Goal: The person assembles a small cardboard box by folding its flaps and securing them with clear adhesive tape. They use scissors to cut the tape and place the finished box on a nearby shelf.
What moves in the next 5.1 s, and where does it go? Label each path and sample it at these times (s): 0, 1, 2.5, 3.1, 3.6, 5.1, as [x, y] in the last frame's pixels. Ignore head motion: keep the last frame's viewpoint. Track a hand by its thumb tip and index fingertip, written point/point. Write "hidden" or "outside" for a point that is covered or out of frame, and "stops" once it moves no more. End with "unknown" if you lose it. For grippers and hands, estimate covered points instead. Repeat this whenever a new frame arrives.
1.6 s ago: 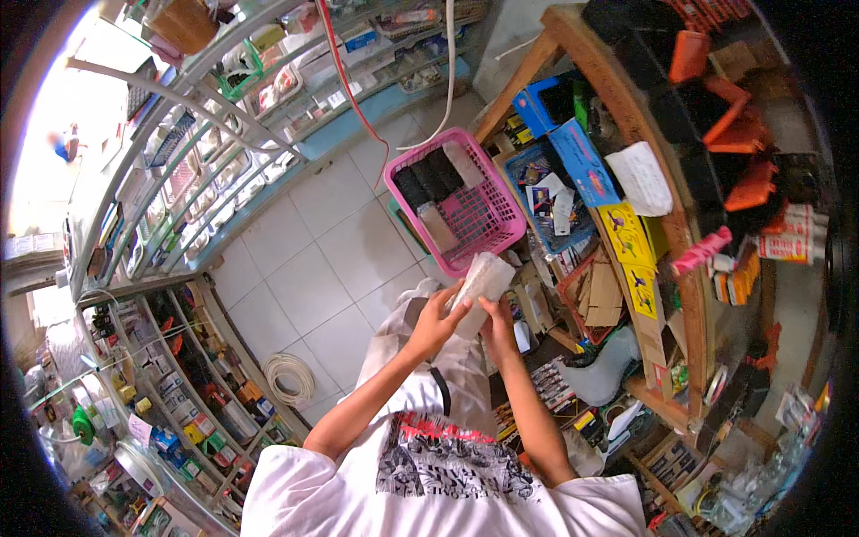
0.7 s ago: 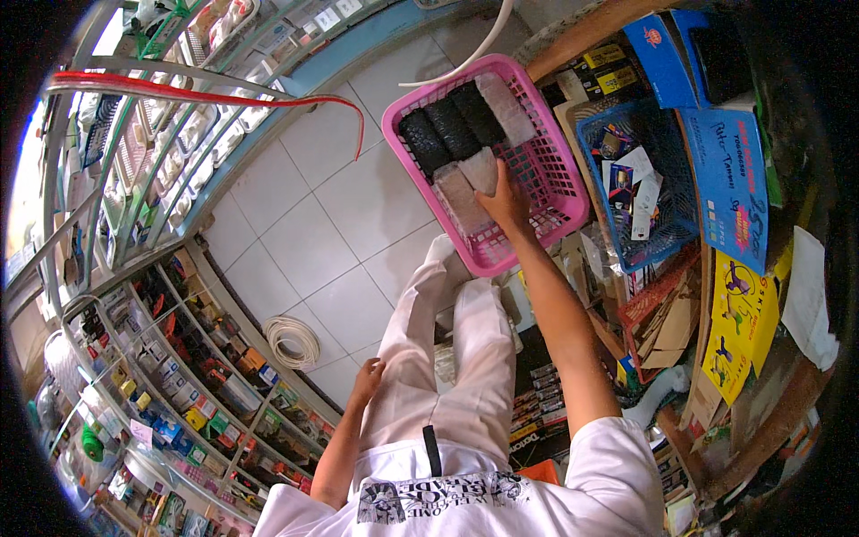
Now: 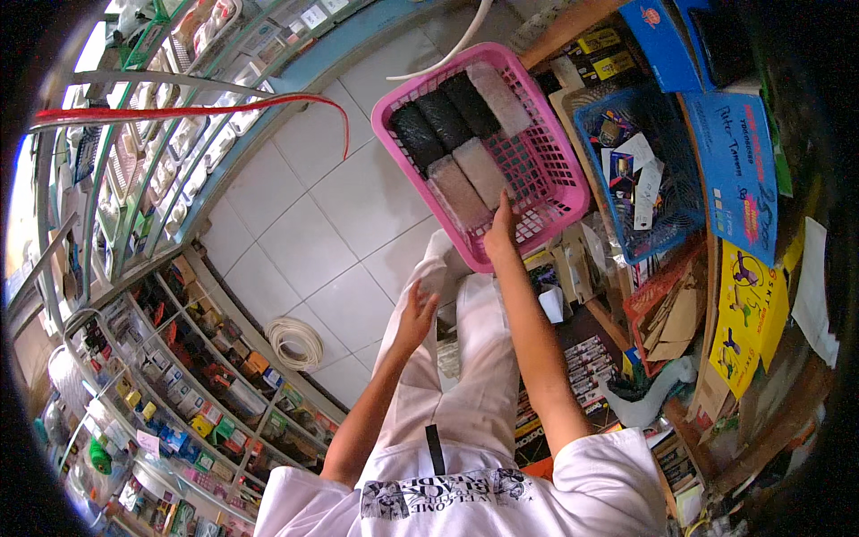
white plastic-wrapped packet: [483, 173] [483, 171] [521, 220] [521, 220] hidden hidden
small brown cardboard box: [675, 322] [675, 322] [657, 300] [668, 496] hidden [665, 526]
left hand: [434, 297]/[419, 279] [462, 236]/[456, 233] [377, 269]/[371, 258] [615, 432]/[624, 377] outside [651, 532]/[667, 492]
right hand: [506, 190]/[509, 200] [519, 182]/[498, 187] [643, 313]/[639, 314] [647, 478]/[647, 470] outside [709, 483]/[712, 472]

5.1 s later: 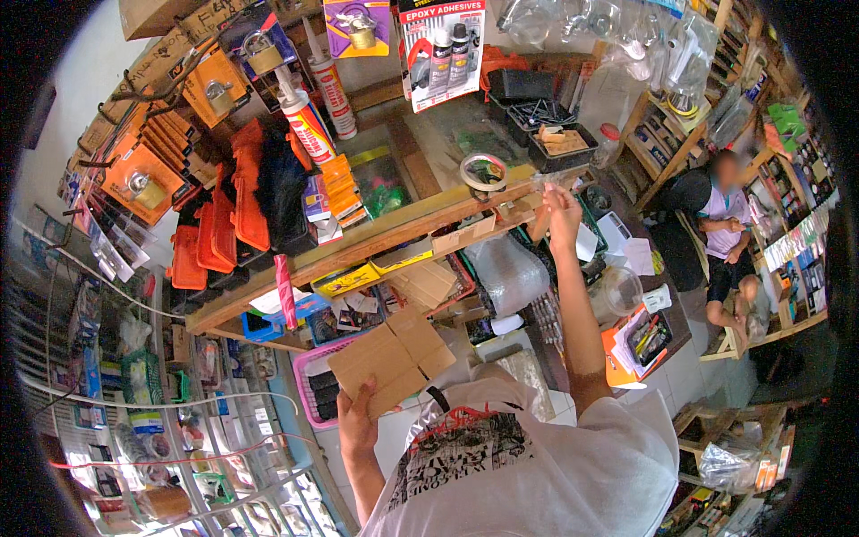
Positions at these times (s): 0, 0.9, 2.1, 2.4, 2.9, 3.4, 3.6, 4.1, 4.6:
small brown cardboard box: [391, 360] [398, 352] [416, 367] [443, 403] [462, 366] [449, 351] [456, 363] [468, 371] [431, 375]
left hand: [368, 381]/[366, 368] [375, 369]/[380, 360] [390, 379]/[386, 367] [373, 347]/[390, 338] [438, 325]/[429, 314] [423, 325]/[417, 319] [427, 324]/[417, 319] [436, 309]/[418, 277] [375, 310]/[370, 293]
right hand: [550, 187]/[544, 186] [546, 182]/[550, 186] [557, 221]/[537, 214] [505, 294]/[481, 290] [465, 322]/[450, 312] [453, 319]/[435, 301] [449, 313]/[434, 294] [480, 262]/[485, 244] [558, 191]/[575, 175]

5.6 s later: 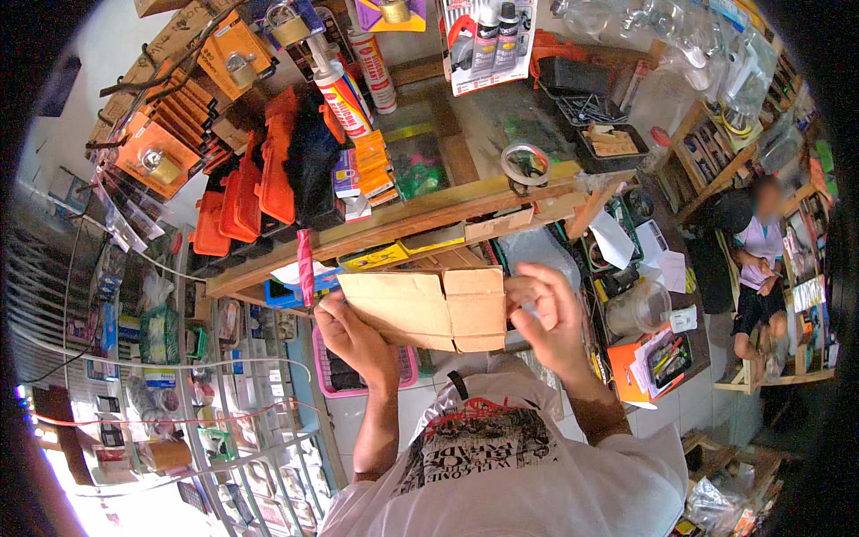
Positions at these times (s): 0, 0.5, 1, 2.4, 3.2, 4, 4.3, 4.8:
small brown cardboard box: [424, 309] [420, 330] [418, 334] [405, 322] [340, 349] [342, 368] [338, 382] [344, 405]
left hand: [328, 302]/[349, 299] [320, 325]/[343, 326] [319, 324]/[343, 331] [333, 321]/[346, 327] [386, 306]/[396, 311] [388, 309]/[413, 304] [371, 308]/[383, 320] unknown
right hand: [511, 310]/[518, 268] [496, 315]/[499, 298] [479, 329]/[494, 293] [562, 221]/[557, 221] [605, 192]/[619, 203] [437, 378]/[422, 357] [421, 384]/[416, 360] [433, 369]/[423, 315]

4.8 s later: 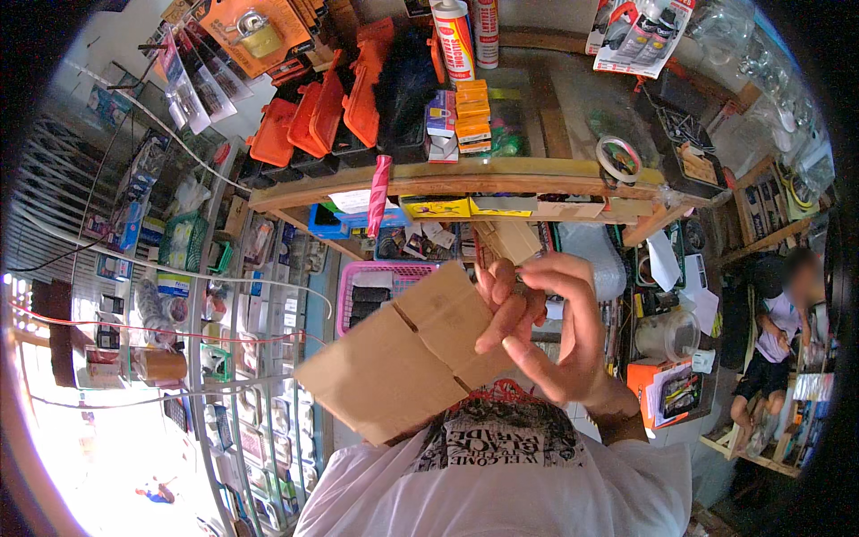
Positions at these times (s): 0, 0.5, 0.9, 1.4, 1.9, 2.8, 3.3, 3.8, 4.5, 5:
small brown cardboard box: [407, 353] [413, 397] [419, 404] [418, 404] [416, 384] [423, 380] [415, 364] [412, 351] [438, 334] [489, 268]
right hand: [514, 334]/[528, 272] [508, 337]/[494, 324] [509, 363]/[507, 335] [510, 358]/[517, 337] [505, 351]/[505, 337] [524, 325]/[526, 309] [647, 232]/[636, 238] [655, 189]/[662, 195] [667, 203]/[681, 212] [514, 315]/[571, 251]

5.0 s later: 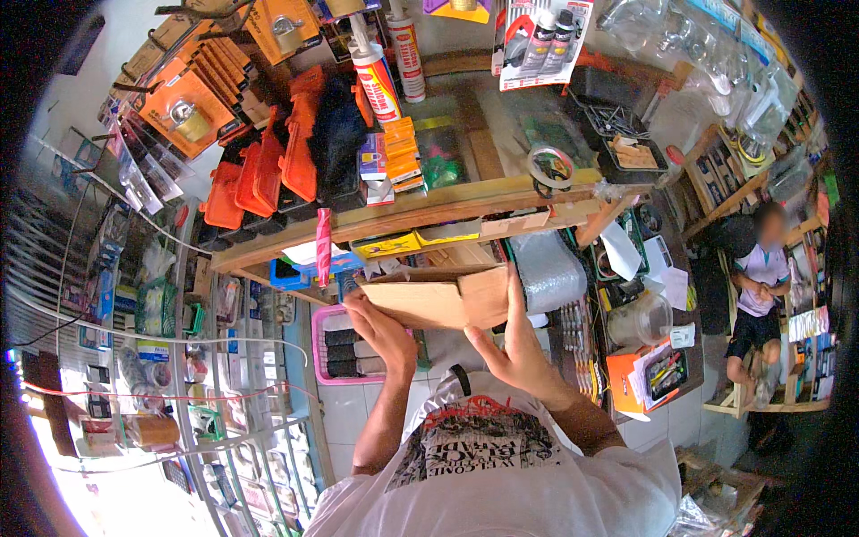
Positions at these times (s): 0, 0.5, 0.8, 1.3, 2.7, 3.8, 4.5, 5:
small brown cardboard box: [436, 298] [454, 321] [451, 325] [438, 336] [428, 311] [522, 312] [530, 252] [497, 185]
left hand: [357, 303]/[363, 289] [445, 348]/[413, 307] [451, 355]/[411, 306] [439, 365]/[410, 328] [377, 323]/[386, 302] [487, 323]/[484, 317] [521, 287]/[492, 258] [492, 203]/[467, 205]
right hand: [466, 339]/[511, 268] [487, 326]/[487, 288] [493, 303]/[484, 289] [477, 332]/[470, 318] [513, 344]/[523, 314] [555, 281]/[582, 286] [542, 252]/[566, 218] [484, 260]/[555, 153]

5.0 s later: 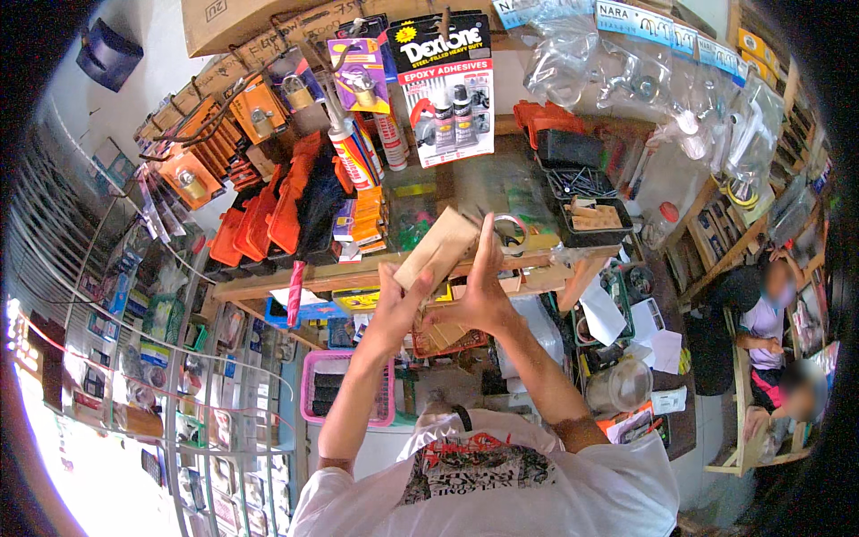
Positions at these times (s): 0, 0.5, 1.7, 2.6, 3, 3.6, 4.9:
small brown cardboard box: [438, 251] [451, 199] [449, 208] [438, 211] stops
roll of clear tape: [509, 231] hidden [502, 231] [477, 312] [458, 358] [412, 451] [357, 458]
black-handled scissors: [509, 246] [509, 246] [509, 246] [509, 246] [509, 246] [509, 246] [487, 355]
left hand: [427, 267]/[414, 267] [453, 219]/[425, 203] [436, 233]/[427, 205] [477, 323]/[475, 292] [455, 344]/[452, 338] [415, 437]/[414, 425] [370, 438]/[371, 435]
right hand: [421, 318]/[493, 220] [436, 227]/[489, 168] [516, 251]/[514, 239] [479, 335]/[483, 317] [456, 376]/[460, 358] [438, 411]/[442, 404] [486, 392]/[490, 349]

